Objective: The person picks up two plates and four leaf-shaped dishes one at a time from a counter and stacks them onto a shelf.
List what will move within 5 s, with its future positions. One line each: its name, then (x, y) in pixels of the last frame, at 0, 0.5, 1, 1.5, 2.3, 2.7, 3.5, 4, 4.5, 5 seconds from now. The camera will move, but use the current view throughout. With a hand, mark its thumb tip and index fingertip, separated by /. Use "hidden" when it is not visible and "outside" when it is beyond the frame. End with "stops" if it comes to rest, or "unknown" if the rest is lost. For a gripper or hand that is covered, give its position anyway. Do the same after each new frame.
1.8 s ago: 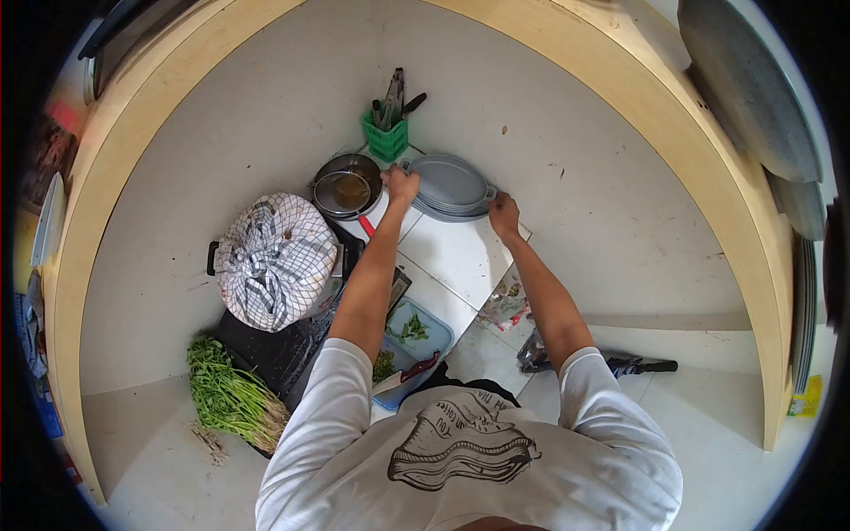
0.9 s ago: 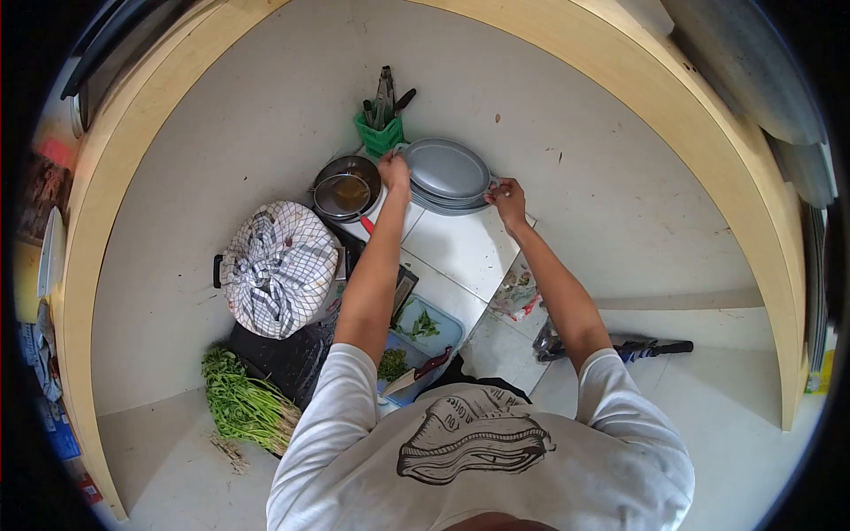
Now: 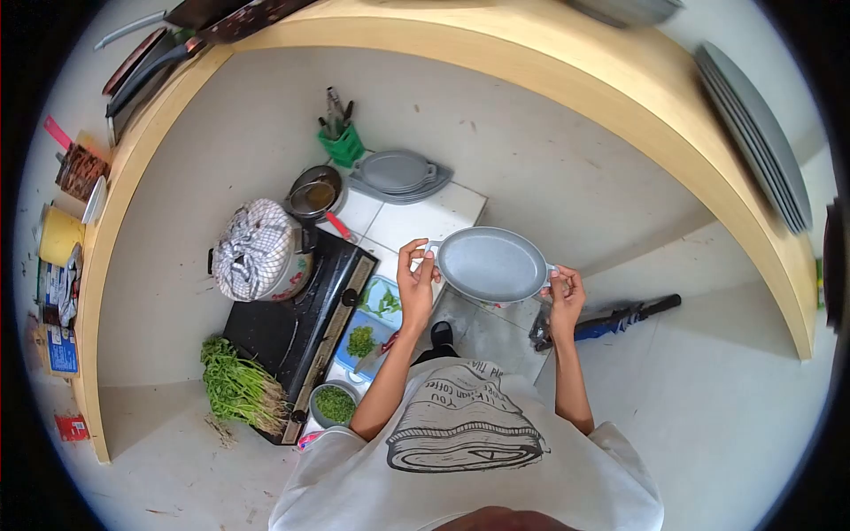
gray oval dish with handles: (493, 264) (615, 326) (768, 335) hidden (763, 113) stops
left hand: (431, 253)/(426, 243) (549, 306)/(544, 281) (711, 308)/(703, 217) unknown
right hand: (555, 272)/(556, 270) (672, 349)/(673, 341) (805, 377)/(806, 360) unknown

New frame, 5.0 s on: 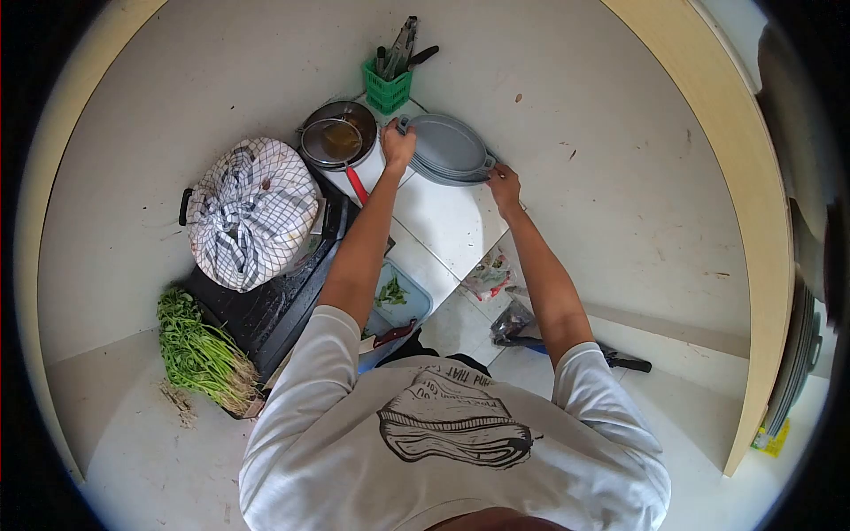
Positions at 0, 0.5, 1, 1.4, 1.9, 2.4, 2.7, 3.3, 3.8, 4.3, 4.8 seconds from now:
gray oval dish with handles: (446, 142) (454, 152) (495, 258) (543, 339) (605, 431) (704, 499) hidden (814, 369) (809, 361) stops
left hand: (412, 126)/(396, 118) (407, 123)/(399, 124) (451, 229)/(449, 233) (519, 315)/(521, 300) (592, 437)/(607, 415) (700, 507)/(726, 481) unknown
right hand: (490, 171)/(493, 165) (500, 181)/(501, 178) (545, 289)/(544, 285) (578, 370)/(578, 365) (621, 451)/(623, 446) (704, 523)/(709, 512) unknown

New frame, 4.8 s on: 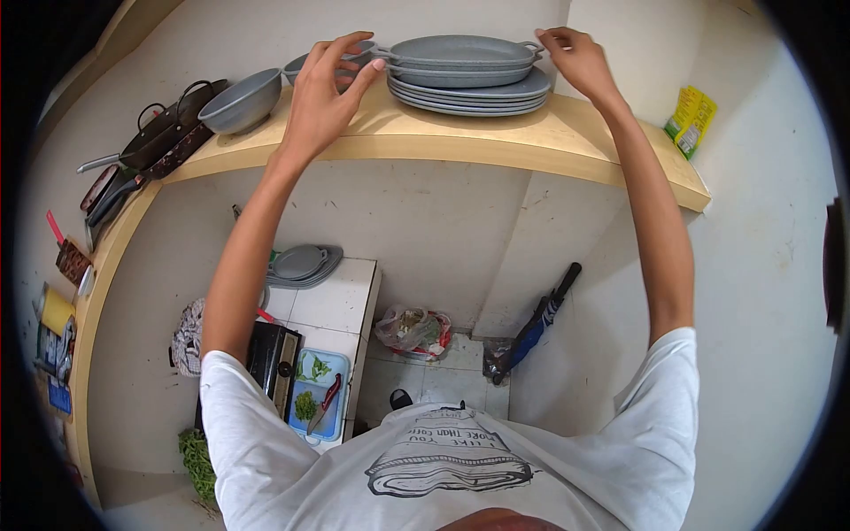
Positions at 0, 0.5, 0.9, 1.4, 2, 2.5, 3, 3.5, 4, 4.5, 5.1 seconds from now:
gray oval dish with handles: (299, 262) (299, 262) (299, 262) (299, 262) (299, 262) (298, 262) (296, 257) (324, 287) (368, 302) (448, 311) (497, 182)
left hand: (380, 64)/(374, 42) (355, 278)/(357, 273) (335, 327)/(337, 323) (305, 336)/(308, 332) (280, 286)/(278, 284) (271, 265)/(260, 263) (264, 254)/(259, 259) (281, 293)/(283, 294) (317, 309)/(313, 303) (384, 310)/(377, 299) (356, 184)/(346, 163)
right hand: (542, 35)/(549, 35) (439, 284)/(431, 286) (373, 337)/(368, 340) (335, 332)/(333, 336) (329, 285)/(327, 290) (327, 258)/(329, 251) (325, 252)/(326, 254) (359, 270)/(360, 272) (417, 287)/(417, 288) (516, 305)/(518, 307) (647, 173)/(640, 176)

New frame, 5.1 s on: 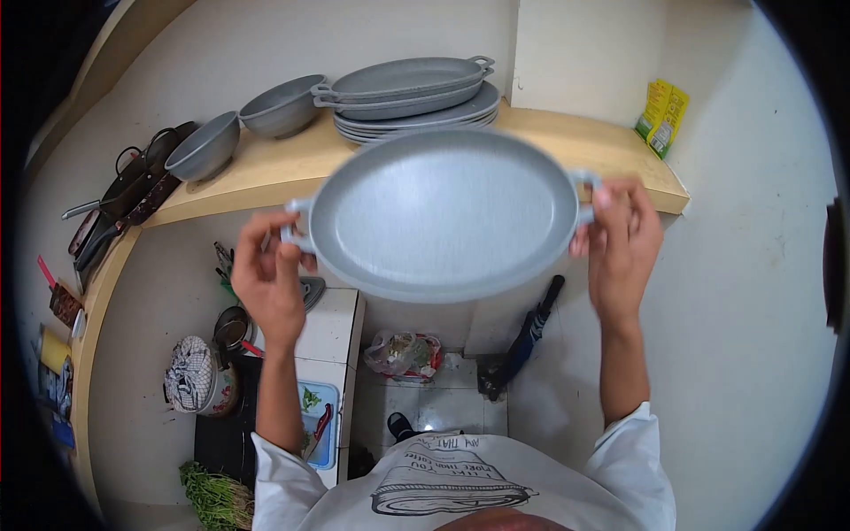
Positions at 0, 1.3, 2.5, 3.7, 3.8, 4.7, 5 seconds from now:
gray oval dish with handles: (442, 215) (403, 67) (400, 76) stops
gray oval dish with handles: (284, 296) (284, 296) (284, 296) (284, 296) (285, 295) (302, 327) (317, 335)
left hand: (291, 239)/(284, 216) (319, 87)/(318, 82) (286, 357)/(291, 356) (258, 294)/(256, 297) (257, 293)/(256, 296) (263, 322)/(267, 330) (275, 323)/(276, 336)
right hand: (601, 190)/(595, 193) (485, 46)/(492, 56) (363, 359)/(360, 362) (307, 287)/(313, 281) (306, 286)/(312, 284) (326, 306)/(332, 311) (346, 313)/(351, 318)

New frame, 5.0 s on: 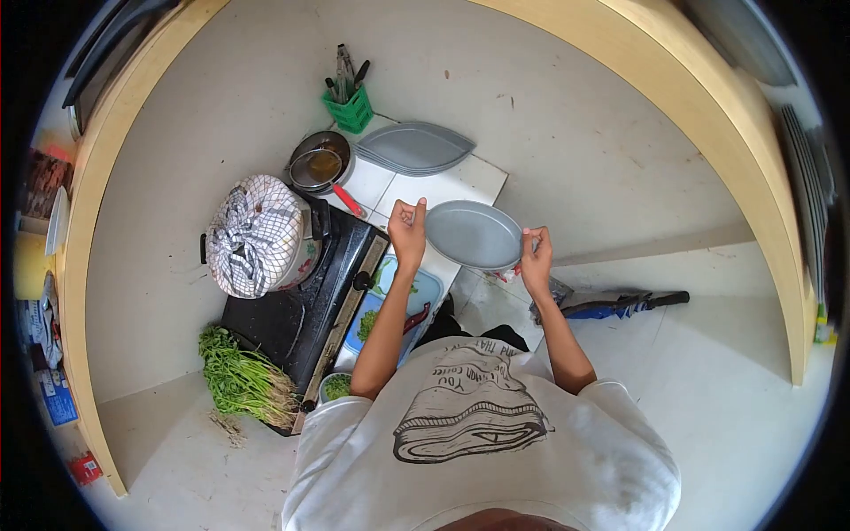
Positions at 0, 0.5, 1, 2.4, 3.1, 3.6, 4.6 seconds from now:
gray oval dish with handles: (473, 235) (555, 284) (626, 357) hidden hidden hidden hidden
left hand: (422, 200)/(416, 217) (508, 264)/(499, 268) (588, 333)/(584, 328) unknown
right hand: (526, 229)/(527, 235) (610, 281)/(606, 285) (668, 367)/(665, 361) unknown

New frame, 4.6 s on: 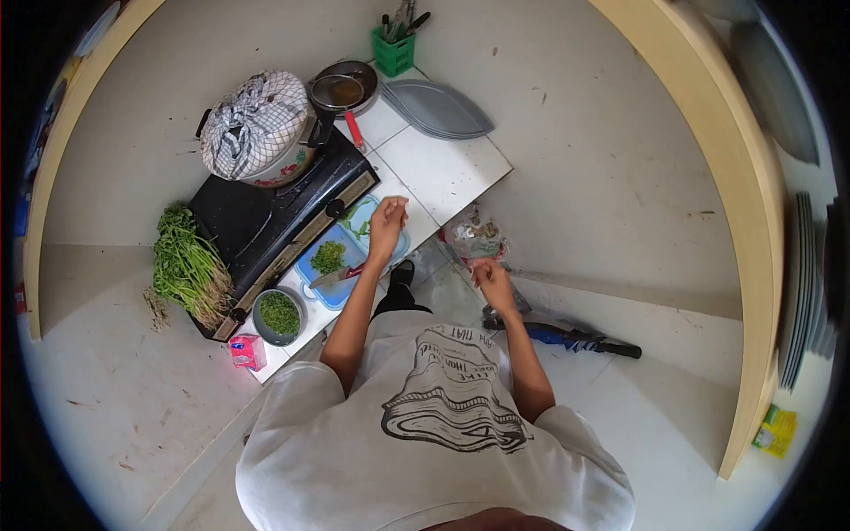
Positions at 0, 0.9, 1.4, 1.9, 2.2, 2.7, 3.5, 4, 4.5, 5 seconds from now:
gray leaf-shaped dish: (437, 108) (437, 108) (437, 107) (437, 99) (436, 98) (434, 120) (523, 257) (603, 387) (660, 458) (761, 468)
left hand: (403, 201)/(408, 203) (402, 100)/(387, 92) (399, 91)/(379, 84) (397, 78)/(378, 68) (398, 75)/(384, 63) (379, 108)/(369, 95) (437, 224)/(447, 202) (562, 357)/(570, 321) (630, 437)/(627, 406) (747, 498)/(756, 472)
right hand: (476, 265)/(472, 265) (484, 133)/(492, 129) (493, 132)/(494, 132) (491, 133)/(493, 132) (487, 131)/(492, 130) (499, 140)/(506, 141) (585, 304)/(598, 294) (623, 432)/(637, 425) (664, 501)/(674, 488) (754, 482)/(765, 469)

